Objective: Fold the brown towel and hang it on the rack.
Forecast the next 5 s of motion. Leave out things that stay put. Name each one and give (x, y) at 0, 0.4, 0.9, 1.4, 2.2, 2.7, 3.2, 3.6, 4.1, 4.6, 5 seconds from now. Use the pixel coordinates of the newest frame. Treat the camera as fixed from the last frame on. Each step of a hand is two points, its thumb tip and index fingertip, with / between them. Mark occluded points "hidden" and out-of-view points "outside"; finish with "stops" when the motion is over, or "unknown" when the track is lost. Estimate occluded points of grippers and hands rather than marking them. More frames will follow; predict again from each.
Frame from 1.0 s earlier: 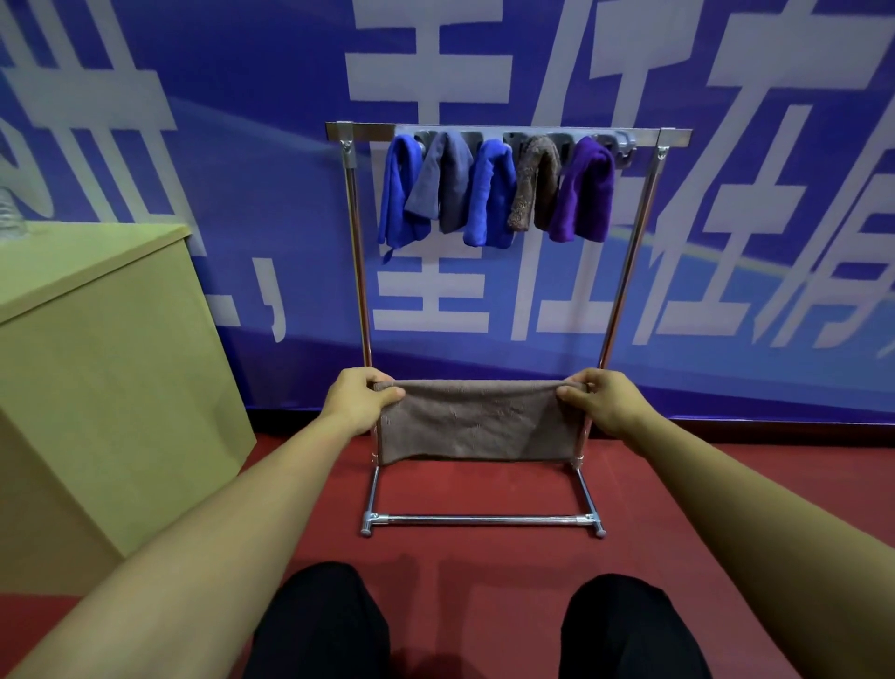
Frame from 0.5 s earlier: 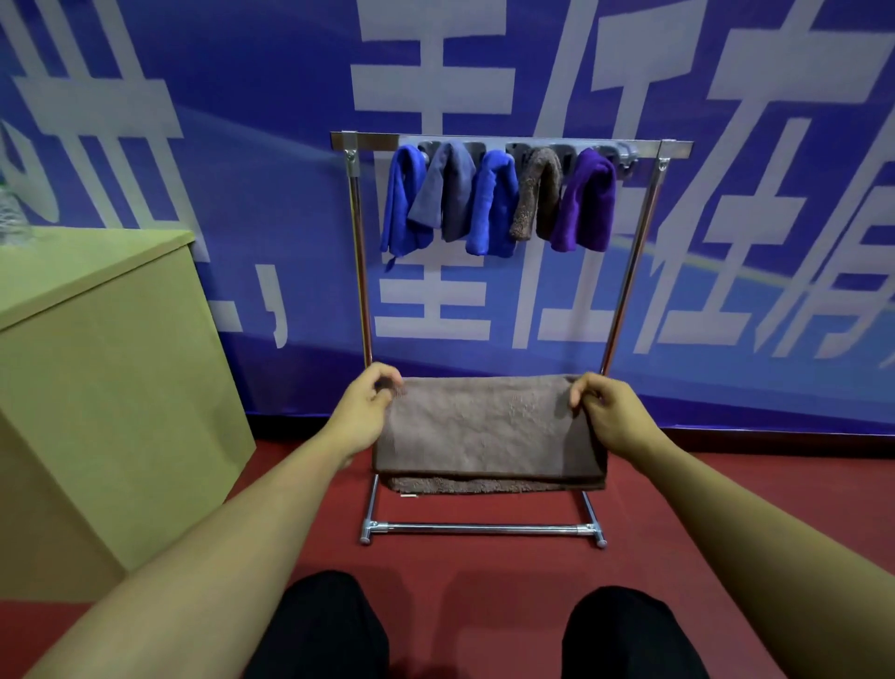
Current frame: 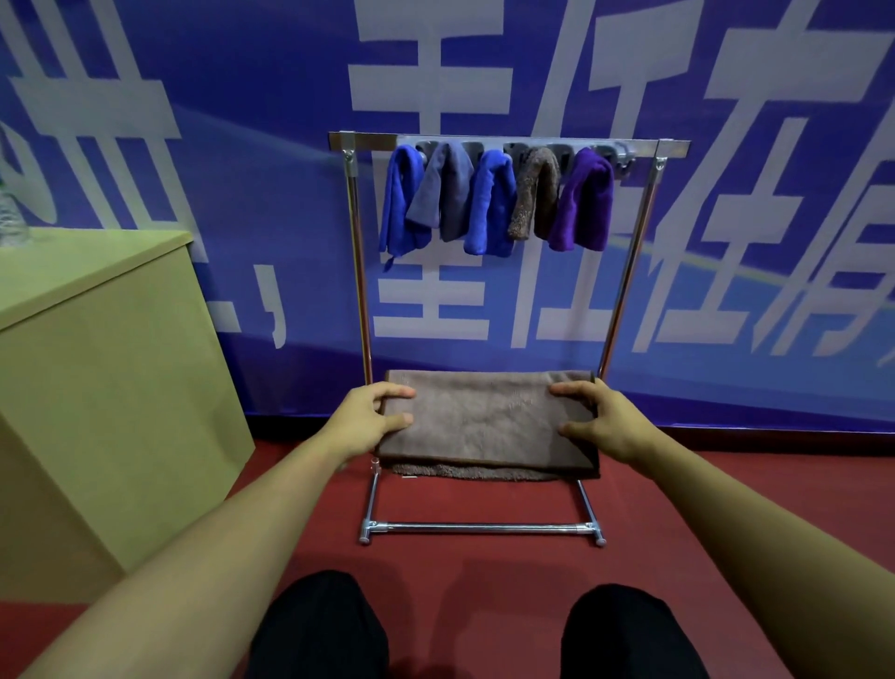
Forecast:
smooth gray-brown towel: (488, 423) (488, 429) (489, 429) (482, 420) (491, 431) (503, 429) (528, 384) (590, 314) (659, 204) (661, 153) (645, 147)
left hand: (411, 420)/(415, 395) (412, 431)/(410, 397) (409, 425)/(409, 412) (404, 407)/(403, 407) (437, 441)/(464, 436) (445, 431)/(504, 417) (493, 409)/(524, 366) (571, 321)/(575, 286) (633, 217)/(648, 174) (633, 167)/(652, 135) (617, 160)/(633, 114)
right hand: (557, 427)/(551, 388) (561, 432)/(560, 393) (564, 438)/(561, 405) (561, 419)/(562, 411) (560, 428)/(539, 431) (573, 425)/(532, 406) (589, 404)/(543, 368) (620, 318)/(603, 291) (689, 216)/(680, 185) (689, 163)/(680, 136) (679, 156)/(672, 130)

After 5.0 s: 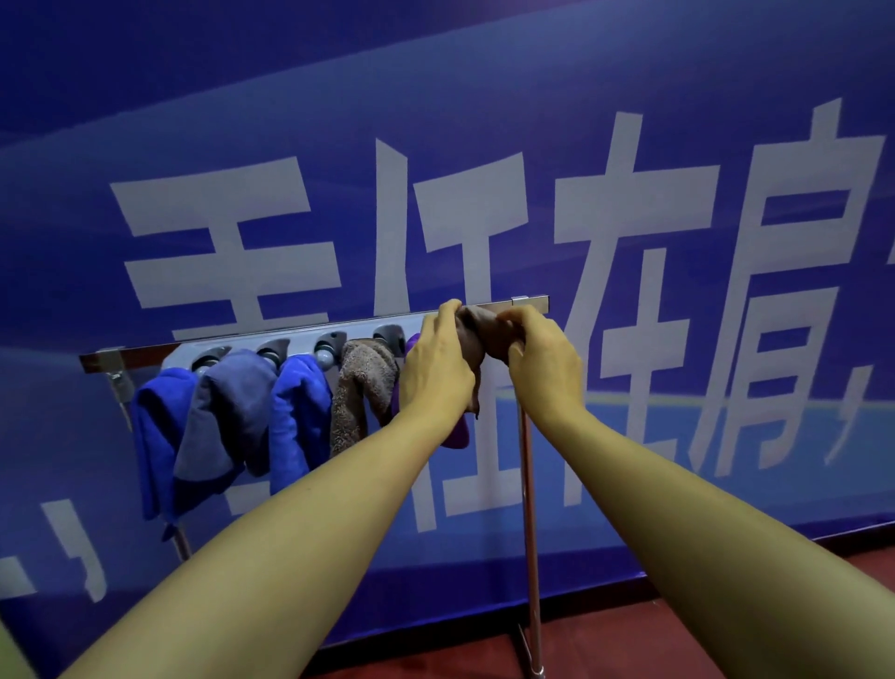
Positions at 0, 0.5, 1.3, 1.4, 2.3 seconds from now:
smooth gray-brown towel: (481, 336) (486, 335) (488, 385) (486, 386) (462, 392)
left hand: (450, 355)/(455, 299) (451, 370)/(463, 334) (474, 373)/(467, 333) (469, 362)/(466, 335) (400, 350)/(414, 346)
right hand: (525, 340)/(508, 313) (508, 348)/(502, 329) (499, 353)/(484, 347) (499, 351)/(484, 348) (472, 333)/(470, 321)

